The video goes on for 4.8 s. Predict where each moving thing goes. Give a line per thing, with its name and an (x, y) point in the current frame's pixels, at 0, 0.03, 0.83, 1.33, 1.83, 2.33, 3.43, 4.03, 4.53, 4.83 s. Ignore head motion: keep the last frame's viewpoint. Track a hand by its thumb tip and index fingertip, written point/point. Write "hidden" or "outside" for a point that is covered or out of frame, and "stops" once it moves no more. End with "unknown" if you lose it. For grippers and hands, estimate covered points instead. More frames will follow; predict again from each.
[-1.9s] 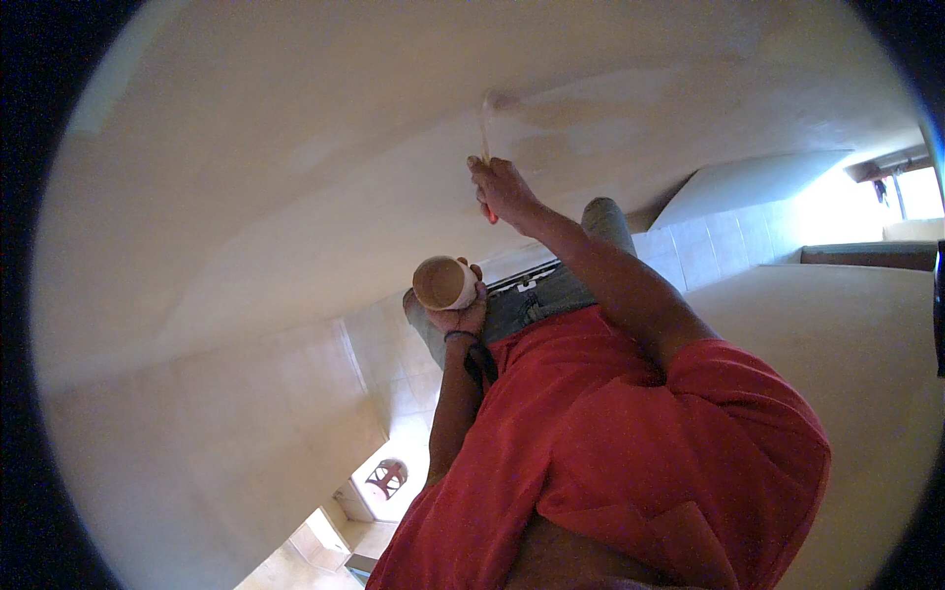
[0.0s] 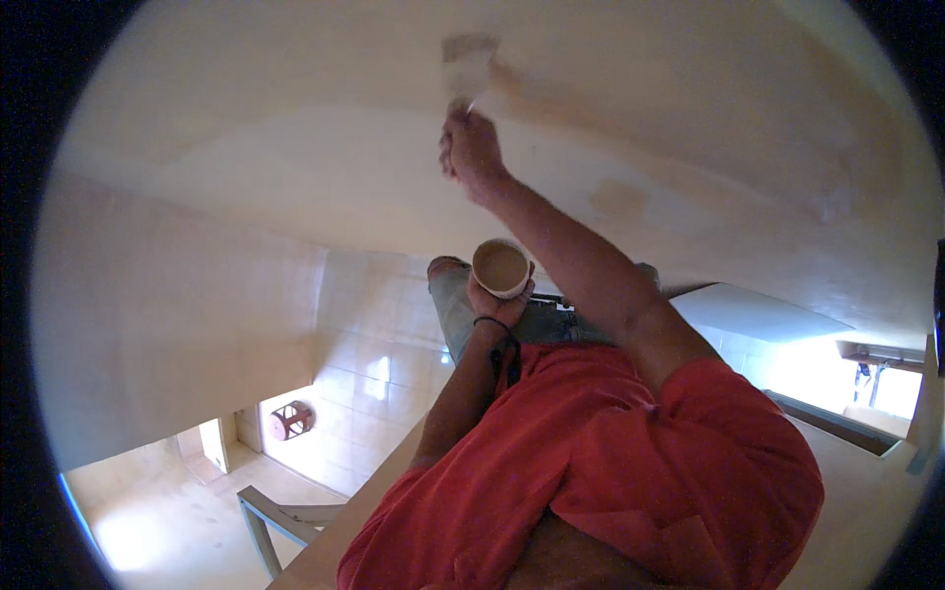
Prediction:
small white paint cup: (502, 268) (501, 265) (503, 265) (508, 259) (497, 272) (515, 250) (490, 261) (494, 260) (509, 257) (506, 259)
paintbrush with orange-tipped handle: (462, 97) (452, 114) (443, 100) (519, 24) (358, 123) (591, 171) (584, 205) (621, 225) (616, 230) (550, 245)
left hand: (478, 262)/(498, 247) (478, 261)/(498, 247) (480, 259)/(500, 245) (484, 254)/(502, 241) (479, 251)/(496, 236) (489, 245)/(507, 232) (472, 257)/(494, 246) (472, 256)/(494, 243) (478, 247)/(502, 238) (480, 245)/(504, 233)
right hand: (460, 92)/(455, 118) (450, 116)/(448, 142) (434, 108)/(429, 131) (515, 24)/(495, 52) (350, 123)/(355, 146) (592, 196)/(601, 183) (561, 279)/(567, 227) (634, 223)/(629, 218) (637, 224)/(633, 221) (551, 249)/(554, 234)

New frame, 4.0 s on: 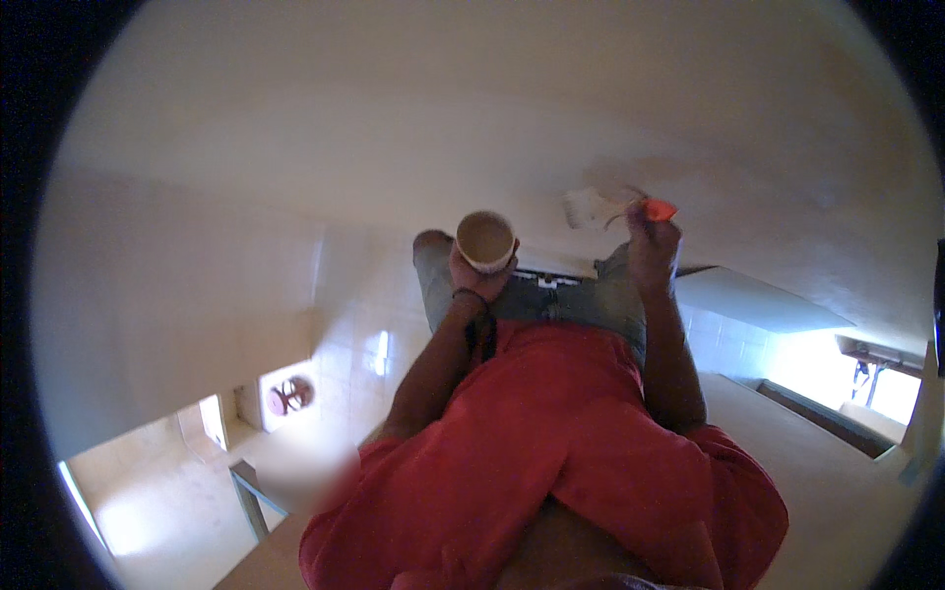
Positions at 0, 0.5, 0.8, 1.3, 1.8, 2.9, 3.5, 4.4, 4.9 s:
small white paint cup: (484, 242) (499, 240) (494, 241) (506, 243) stops
paintbrush with orange-tipped handle: (616, 209) (609, 215) (535, 229) (519, 233) (522, 233) (546, 223) stops
left hand: (462, 237)/(485, 225) (466, 229)/(492, 219) (468, 227)/(494, 215) (475, 225)/(505, 218) stops
right hand: (629, 208)/(625, 202) (632, 209)/(628, 206) (536, 233)/(540, 217) (511, 241)/(516, 229) (513, 241)/(519, 230) (546, 225)/(552, 212) stops

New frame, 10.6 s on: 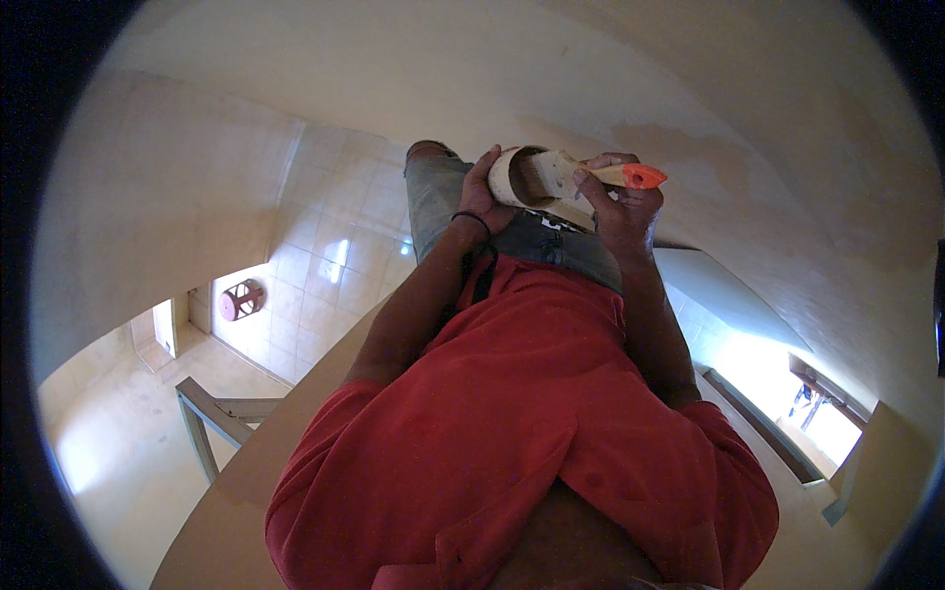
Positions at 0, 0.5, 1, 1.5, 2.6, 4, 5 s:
small white paint cup: (520, 177) (520, 177) (520, 177) (521, 177) (508, 178) (490, 172) (483, 163)
paintbrush with orange-tipped handle: (585, 174) (586, 174) (587, 175) (587, 175) (596, 162) (922, 252) hidden
left hand: (490, 146)/(527, 149) (491, 147)/(526, 148) (492, 147)/(527, 149) (491, 147)/(528, 150) (479, 151)/(512, 151) (471, 156)/(494, 152) (470, 151)/(495, 148)

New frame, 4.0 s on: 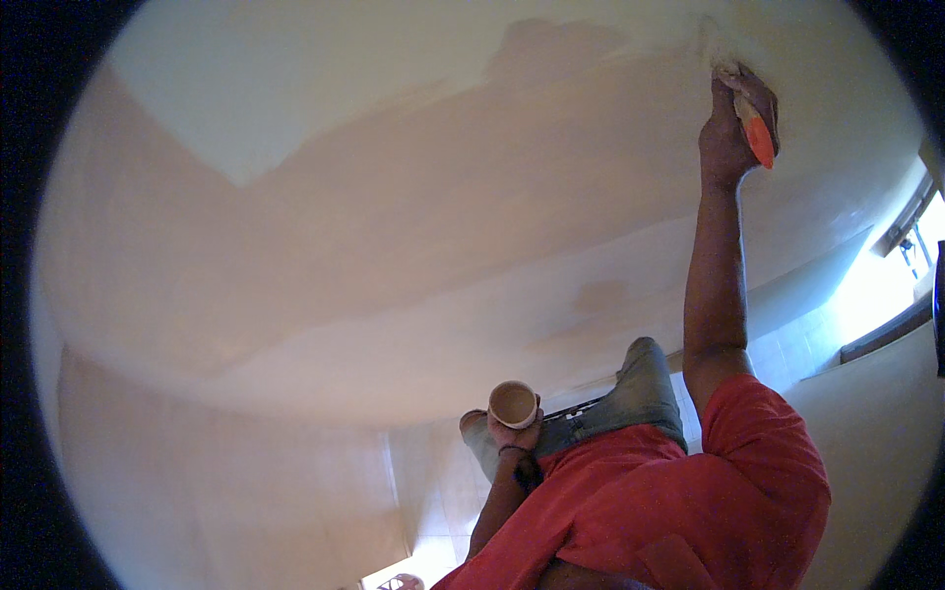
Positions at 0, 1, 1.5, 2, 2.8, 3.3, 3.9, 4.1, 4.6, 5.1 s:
paintbrush with orange-tipped handle: (734, 91) (607, 50) (574, 66) (789, 68) (720, 97) (739, 32) (793, 33) (716, 66) (850, 61) (812, 114)
right hand: (700, 75)/(708, 73) (592, 46)/(595, 37) (582, 64)/(581, 55) (764, 55)/(771, 52) (726, 82)/(729, 81) (733, 23)/(737, 18) (778, 20)/(781, 16) (713, 60)/(718, 54) (819, 35)/(824, 33) (803, 101)/(814, 107)

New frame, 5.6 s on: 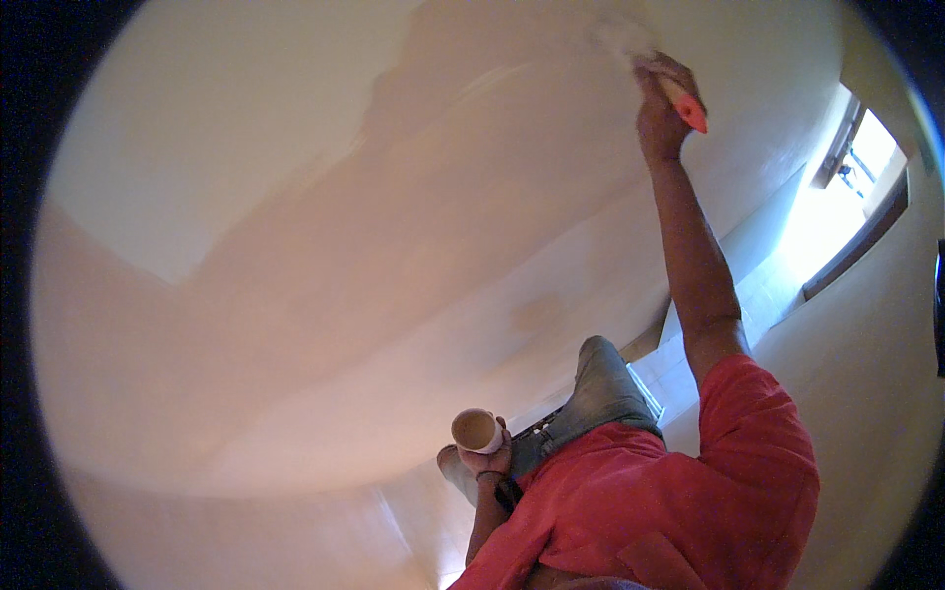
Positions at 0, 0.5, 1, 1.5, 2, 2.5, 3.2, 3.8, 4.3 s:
paintbrush with orange-tipped handle: (656, 71) (509, 132) (531, 127) (476, 53) (376, 142) (600, 4) (223, 264) (515, 1) (331, 223)
right hand: (633, 71)/(640, 68) (505, 135)/(509, 133) (520, 122)/(521, 111) (438, 48)/(427, 41) (368, 162)/(369, 155) (577, 2)/(597, 1) (230, 256)/(219, 262) (480, 6)/(492, 1) (328, 223)/(324, 223)

